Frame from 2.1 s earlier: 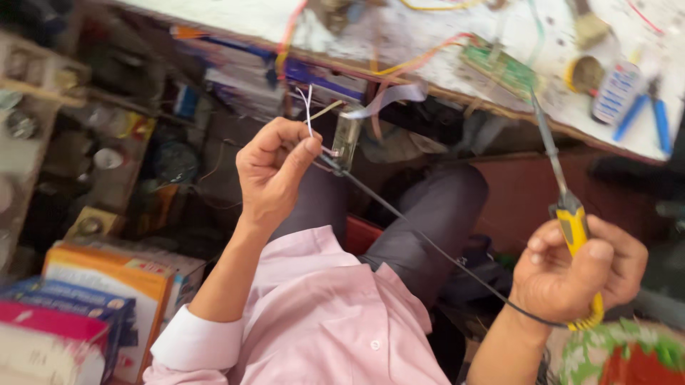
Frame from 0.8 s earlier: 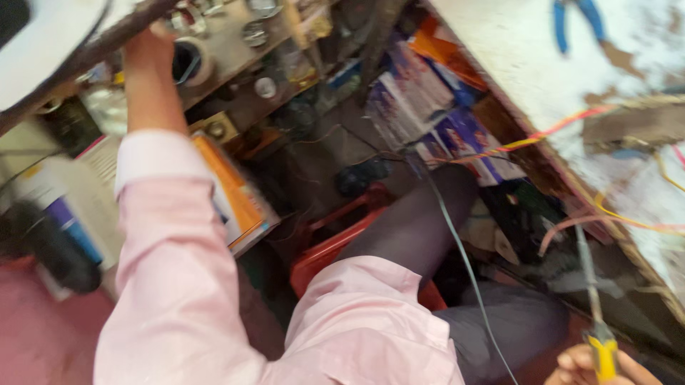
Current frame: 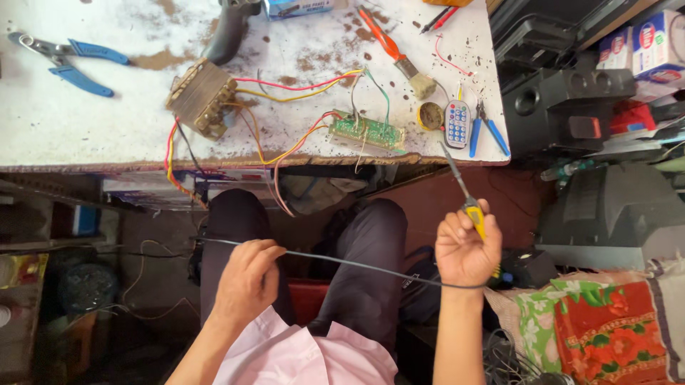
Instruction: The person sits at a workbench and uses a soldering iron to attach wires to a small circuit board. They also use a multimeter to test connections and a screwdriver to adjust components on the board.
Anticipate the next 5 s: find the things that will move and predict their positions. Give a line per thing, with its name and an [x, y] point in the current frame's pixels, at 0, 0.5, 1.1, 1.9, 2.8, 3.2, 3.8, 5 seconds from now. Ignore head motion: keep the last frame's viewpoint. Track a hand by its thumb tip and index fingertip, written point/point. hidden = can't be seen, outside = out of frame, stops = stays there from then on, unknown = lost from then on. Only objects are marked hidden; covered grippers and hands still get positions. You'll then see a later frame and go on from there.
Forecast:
yellow soldering iron: [474, 217] [470, 198] [443, 175] [448, 156] [447, 151] [446, 141] [454, 135] [478, 178]
short pale wire piece: [362, 152] [362, 152] [352, 137] [352, 133] [353, 130] [354, 129] [355, 122] [87, 216]
left hand: [270, 259]/[280, 247] [361, 178]/[348, 163] [349, 145]/[344, 138] [352, 139]/[346, 131] [355, 135]/[348, 134] [353, 134]/[347, 136] [356, 130]/[351, 124] [77, 235]/[83, 234]
right hand: [494, 220]/[483, 207] [483, 202]/[474, 188] [440, 168]/[434, 158] [442, 145]/[433, 139] [441, 140]/[430, 134] [439, 133]/[427, 127] [444, 128]/[434, 125] [496, 180]/[478, 181]

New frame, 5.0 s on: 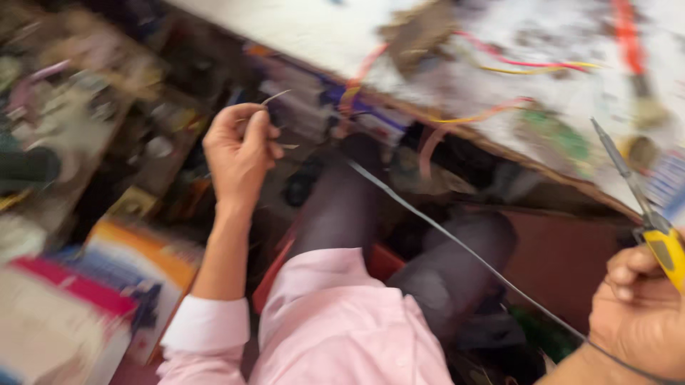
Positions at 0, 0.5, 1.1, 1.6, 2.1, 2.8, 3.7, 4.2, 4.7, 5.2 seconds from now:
yellow soldering iron: [664, 246] [302, 39] outside hidden hidden hidden hidden outside stops
short pale wire piece: [273, 99] [209, 143] [249, 175] [391, 218] hidden hidden hidden hidden hidden hidden
small grey remote control: [669, 184] [669, 184] [669, 184] [669, 184] [669, 184] outside outside stops
yellow tweezers: outside outside outside outside outside outside outside outside [541, 181] [423, 211]
short white wire piece: outside outside outside outside outside outside outside outside outside [384, 186]
left hand: [261, 111]/[264, 112] [188, 155]/[193, 150] [240, 186]/[242, 178] [377, 220]/[389, 207] [409, 244]/[422, 204] [375, 252]/[391, 220] [392, 246]/[407, 225] [395, 250]/[407, 228] [404, 258]/[413, 234] [397, 198]/[412, 190]
right hand: outside/[663, 249] [280, 20]/outside [226, 15]/outside [402, 225]/[399, 219] outside outside [684, 178]/outside [663, 146]/[664, 158] outside [412, 204]/[407, 196]

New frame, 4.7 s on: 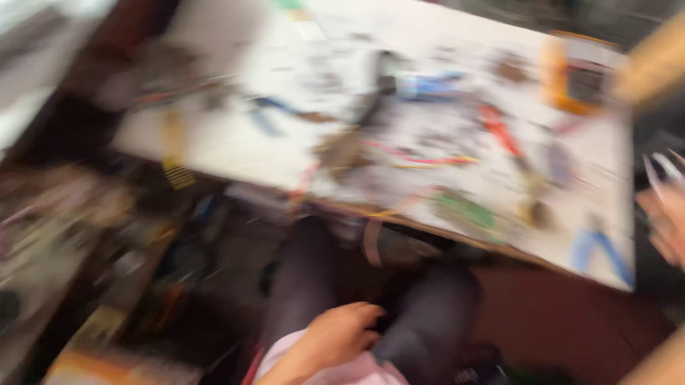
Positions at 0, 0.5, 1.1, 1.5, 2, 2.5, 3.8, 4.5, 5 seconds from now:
small grey remote control: [559, 164] [559, 164] [559, 164] [559, 164] [559, 164] [552, 160] [573, 205] stops
yellow tweezers: [468, 253] [372, 297] [345, 317] [361, 335] [631, 257] [616, 141] [591, 147] [625, 158] [324, 304]
short white wire piece: [658, 169] [336, 277] [205, 312] hidden hidden hidden hidden hidden hidden
thin red wire piece: hidden hidden hidden hidden hidden hidden [550, 142] [567, 182] [324, 294]
left hand: [373, 340]/[378, 313] [355, 281]/[368, 272] [208, 305]/[216, 297] outside [302, 277]/[297, 272] [329, 290]/[310, 271] [311, 292]/[312, 287] [312, 298]/[312, 291] [313, 301]/[321, 286]
right hand: [604, 214]/[610, 213] [377, 282]/[371, 274] [350, 291]/[351, 286] [365, 320]/[364, 314] [556, 239]/[560, 233] [554, 151]/[568, 147] [551, 155]/[565, 156] [572, 179]/[566, 191] [330, 310]/[334, 309]

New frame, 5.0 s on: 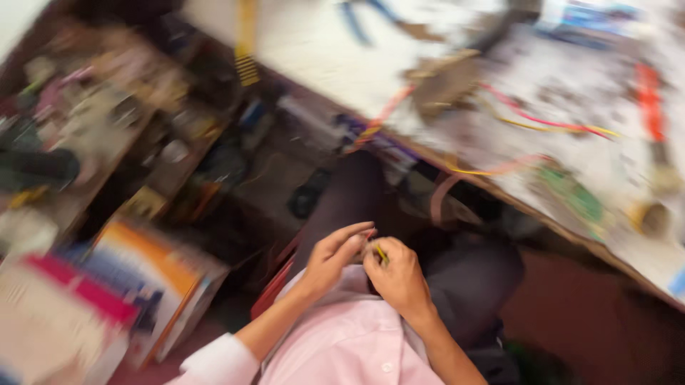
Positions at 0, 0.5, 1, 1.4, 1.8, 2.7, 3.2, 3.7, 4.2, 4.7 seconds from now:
yellow tweezers: [380, 252] [357, 228] [413, 271] [520, 312] [452, 318] [537, 281] [642, 233] [630, 216] [625, 214] [611, 201]
thin red wire piece: [369, 236] [256, 230] hidden hidden hidden hidden hidden hidden hidden hidden
left hand: [354, 239]/[364, 227] [231, 204]/[240, 201] unknown
right hand: [369, 253]/[372, 253] [339, 228]/[334, 221] [409, 278]/[406, 254] [540, 315]/[497, 299] [485, 305]/[440, 302] [530, 275]/[516, 256] [635, 224]/[629, 215] [623, 207]/[608, 203] [614, 202]/[605, 200] [586, 185]/[586, 181]

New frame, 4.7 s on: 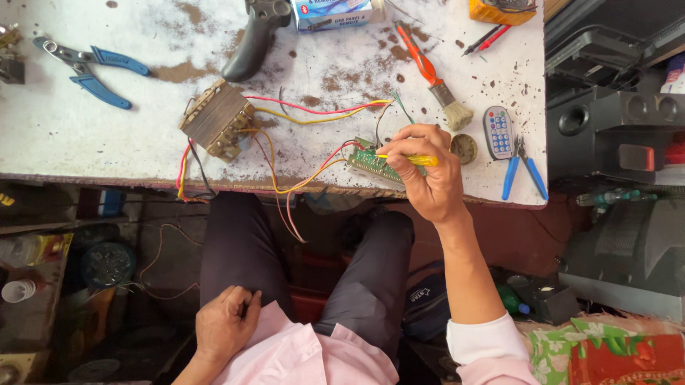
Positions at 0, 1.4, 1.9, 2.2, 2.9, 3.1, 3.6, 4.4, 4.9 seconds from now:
yellow tweezers: [412, 159] [402, 161] [400, 163] [399, 158] [399, 167] [398, 167] [394, 164] [402, 148] [398, 157]
green-handled screwdriver: hidden hidden outside outside outside outside outside [241, 304] hidden
black magnifying glass: [259, 33] [259, 33] [259, 33] [259, 33] [259, 33] [259, 33] [261, 17] [248, 320] hidden
left hand: [258, 294]/[246, 307] [259, 295]/[246, 307] [256, 290]/[240, 304] [141, 113]/[125, 119] outside outside [281, 54]/[235, 31] [238, 328]/[229, 305] [279, 160]/[267, 155]
right hand: [387, 156]/[389, 150] [378, 161]/[380, 155] [376, 163]/[379, 154] [376, 160]/[378, 151] [373, 167]/[377, 156] [371, 166]/[376, 156] [370, 162]/[376, 154] [375, 153]/[387, 149] [372, 159]/[379, 154]

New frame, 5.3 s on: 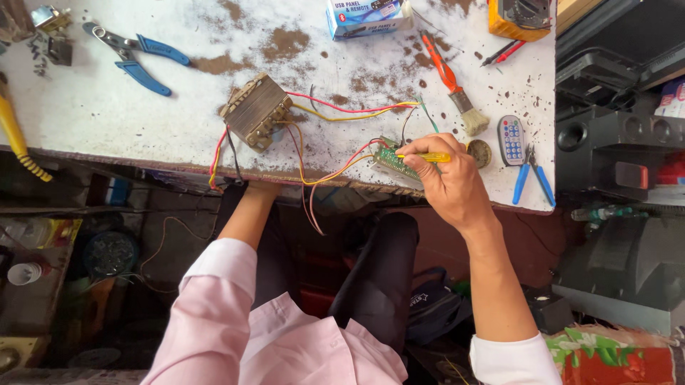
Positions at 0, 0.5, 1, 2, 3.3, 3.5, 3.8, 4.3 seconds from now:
yellow tweezers: [426, 157] [425, 159] [419, 151] [550, 213] [577, 186] [549, 190] [577, 249] [307, 261]
orange-handled paintbrush: [453, 86] [453, 86] [453, 86] [453, 86] [594, 155] [566, 165] [586, 228] [293, 242]
small blue cutting pliers: [532, 175] [532, 175] [532, 175] [532, 175] [532, 175] [532, 175] [550, 219] [290, 265]
left hand: [301, 140]/[290, 123] [294, 198]/[282, 188] [163, 68]/[111, 58] [261, 141]/[260, 136] [339, 287]/[348, 267] [359, 290]/[367, 271] [378, 309]/[383, 282] [300, 255]/[298, 249]
right hand: [404, 157]/[406, 151] [405, 156]/[405, 151] [399, 148]/[405, 145] [548, 207]/[533, 198] [554, 175]/[558, 184] [516, 185]/[542, 190] [521, 231]/[529, 232] [297, 288]/[309, 246]

